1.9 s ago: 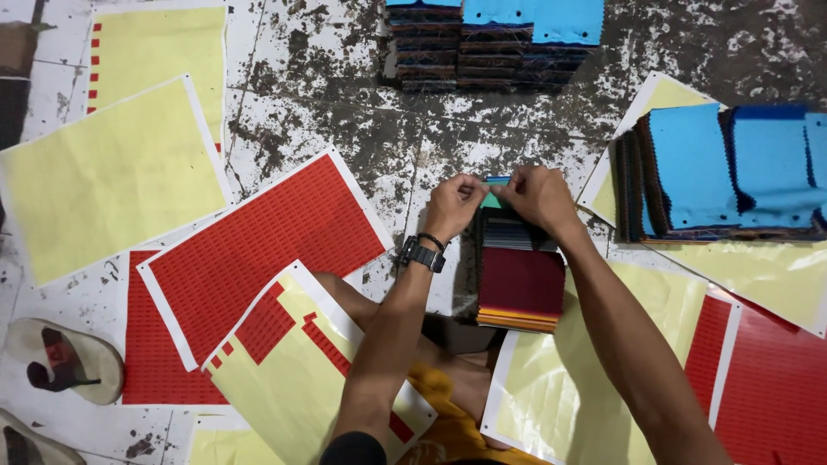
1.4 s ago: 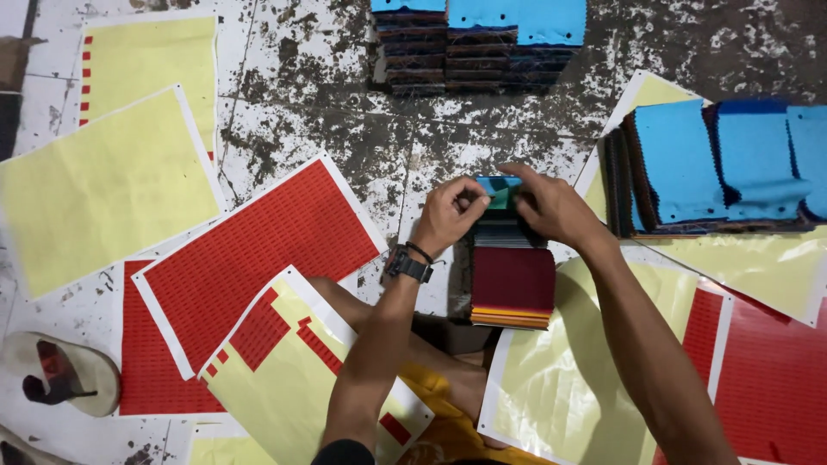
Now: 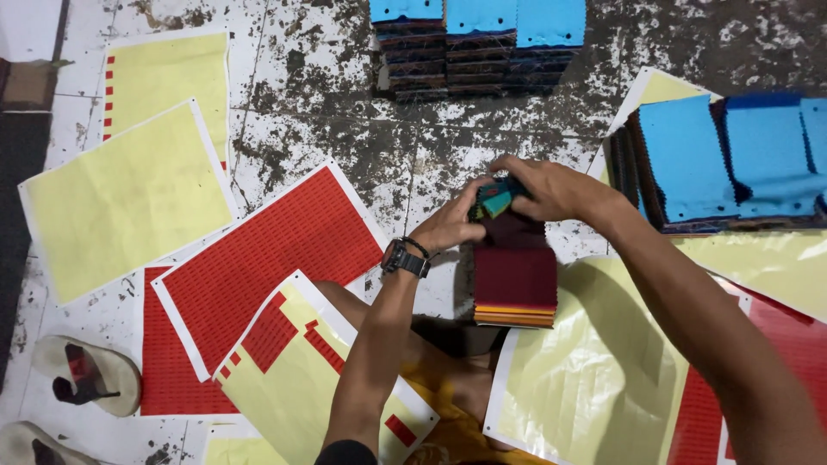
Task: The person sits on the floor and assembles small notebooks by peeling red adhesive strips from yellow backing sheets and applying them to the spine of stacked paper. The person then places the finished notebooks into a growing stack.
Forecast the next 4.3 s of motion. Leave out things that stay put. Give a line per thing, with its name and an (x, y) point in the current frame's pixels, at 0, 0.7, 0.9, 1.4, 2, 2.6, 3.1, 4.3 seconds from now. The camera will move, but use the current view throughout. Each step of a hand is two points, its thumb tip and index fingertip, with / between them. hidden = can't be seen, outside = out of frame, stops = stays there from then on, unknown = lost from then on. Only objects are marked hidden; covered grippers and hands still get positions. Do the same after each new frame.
fabric swatch booklet with blue cover: (514, 256) (513, 263) (513, 253) (515, 274) (520, 300) (499, 245) (518, 252) (530, 272)
left hand: (483, 233)/(494, 182) (509, 220)/(494, 192) (502, 206)/(492, 186) (502, 253)/(503, 234) (490, 320)/(515, 272) (465, 185)/(476, 160) (510, 200)/(491, 163) (520, 282)/(484, 212)
right hand: (517, 205)/(497, 173) (531, 194)/(528, 163) (540, 314)/(538, 312) (500, 309)/(495, 306) (513, 341)/(519, 307) (537, 224)/(528, 199) (523, 221)/(565, 142) (540, 228)/(540, 213)

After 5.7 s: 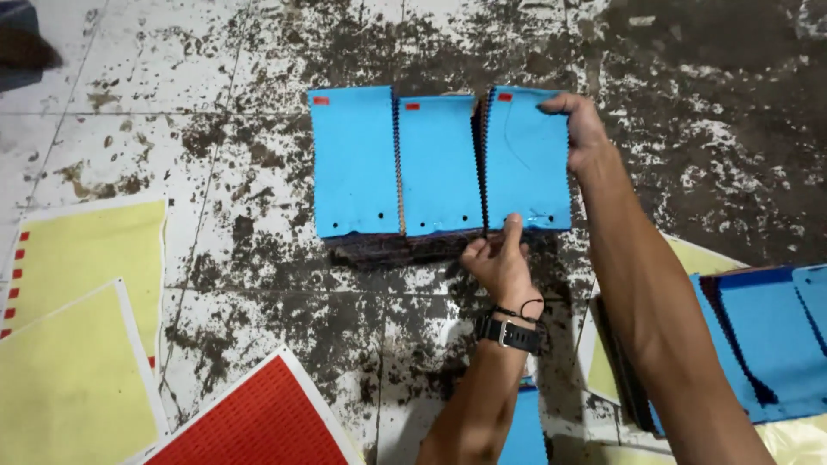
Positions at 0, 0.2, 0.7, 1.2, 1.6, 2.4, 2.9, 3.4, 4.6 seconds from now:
fabric swatch booklet with blue cover: (527, 160) (518, 160) (516, 171) (524, 201) hidden hidden hidden hidden hidden
fabric swatch booklet with blue cover: (523, 433) (523, 433) (523, 433) (523, 433) outside outside stops
left hand: (517, 214)/(488, 239) (511, 214)/(479, 241) (506, 226)/(470, 253) (426, 377)/(420, 364) outside/(459, 441) outside outside outside outside
right hand: (534, 107)/(534, 115) (533, 101)/(532, 110) (498, 117)/(523, 113) (561, 326)/(577, 300) outside/(551, 461) outside outside outside outside

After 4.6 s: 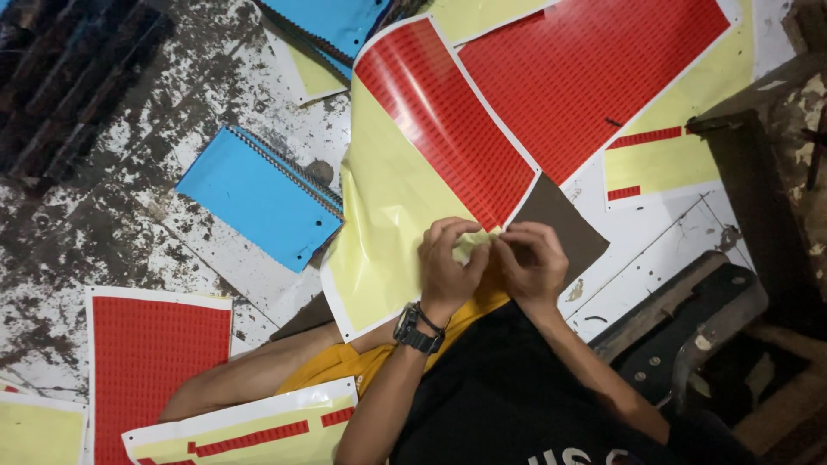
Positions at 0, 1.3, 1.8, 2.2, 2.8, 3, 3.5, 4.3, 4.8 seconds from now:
small red sticker: (496, 231) (453, 204) (442, 203) (431, 191) (410, 187) (411, 190) (417, 192) (396, 200) (419, 197)
small red sticker: hidden hidden (478, 222) (451, 202) (423, 199) (430, 204) (425, 187) (417, 196) (440, 192)
small red sticker: hidden hidden hidden hidden (440, 204) (441, 204) (443, 202) (440, 211) (458, 207)
left hand: (487, 244)/(480, 227) (472, 241)/(449, 201) (466, 239)/(434, 199) (475, 243)/(440, 197) (454, 222)/(420, 199) (455, 226)/(422, 203) (432, 220)/(417, 187) (391, 234)/(394, 198) (414, 232)/(416, 193)
right hand: (494, 238)/(503, 234) (482, 233)/(484, 229) (474, 227)/(487, 214) (490, 250)/(485, 232) (466, 220)/(481, 208) (468, 223)/(486, 201) (481, 217)/(493, 209) (484, 211)/(496, 197) (489, 211)/(511, 192)

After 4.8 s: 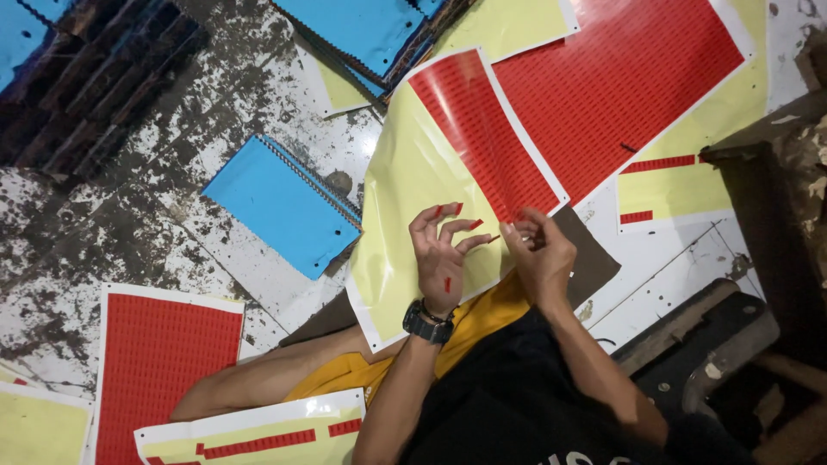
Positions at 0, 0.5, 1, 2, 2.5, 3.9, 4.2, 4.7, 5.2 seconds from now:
fabric swatch booklet with blue cover: (283, 205) (283, 205) (283, 205) (283, 205) (283, 205) (283, 205) (283, 205) (270, 221) (273, 220)
small red sticker: (438, 212) (426, 205) (421, 209) (384, 206) (257, 302) (205, 196) hidden hidden hidden
small red sticker: (459, 208) (449, 203) (446, 204) (405, 204) hidden hidden hidden hidden hidden
small red sticker: (476, 223) (470, 221) (468, 225) (431, 214) hidden hidden hidden hidden hidden
small red sticker: (495, 238) (487, 233) (487, 234) (447, 232) hidden hidden hidden hidden hidden
small red sticker: (447, 284) (441, 277) (441, 280) (407, 288) hidden hidden hidden hidden hidden
small red sticker: (509, 220) (480, 254) (447, 294) (416, 304) hidden hidden hidden hidden hidden
left hand: (433, 246)/(434, 208) (415, 239)/(423, 204) (415, 244)/(420, 204) (368, 246)/(380, 206) (221, 325)/(256, 296) (193, 208)/(180, 194) (204, 197)/(189, 193) (181, 235)/(153, 223) (202, 238)/(179, 212)
right hand: (504, 229)/(526, 211) (466, 281)/(478, 270) (496, 228)/(512, 211) (445, 270)/(452, 242) (274, 297)/(269, 297) (221, 191)/(224, 190) (221, 196)/(224, 188) (199, 188)/(208, 188) (222, 217)/(213, 213)

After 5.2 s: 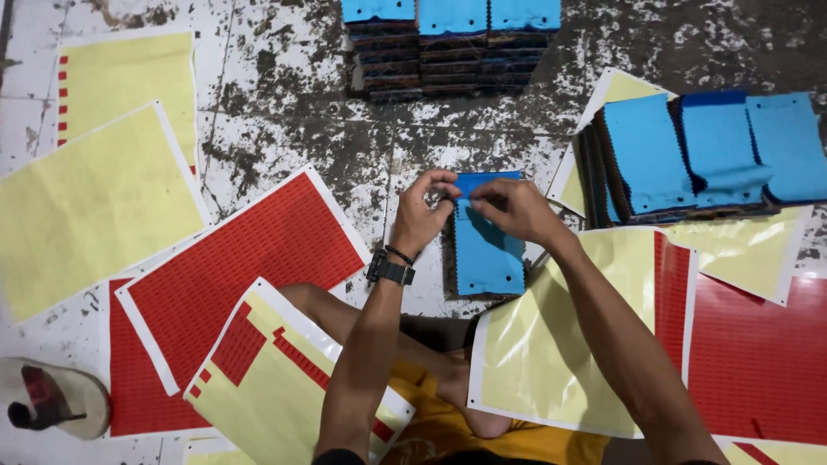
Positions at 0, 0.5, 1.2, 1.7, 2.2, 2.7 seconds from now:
left hand: (447, 205)/(458, 180) (443, 204)/(452, 168) (437, 192)/(454, 181) (428, 199)/(439, 171) (449, 196)/(458, 170) (435, 204)/(446, 173)
right hand: (476, 206)/(471, 198) (478, 188)/(477, 187) (467, 197)/(469, 194) (482, 178)/(478, 182) (475, 202)/(473, 196) (473, 193)/(470, 193)

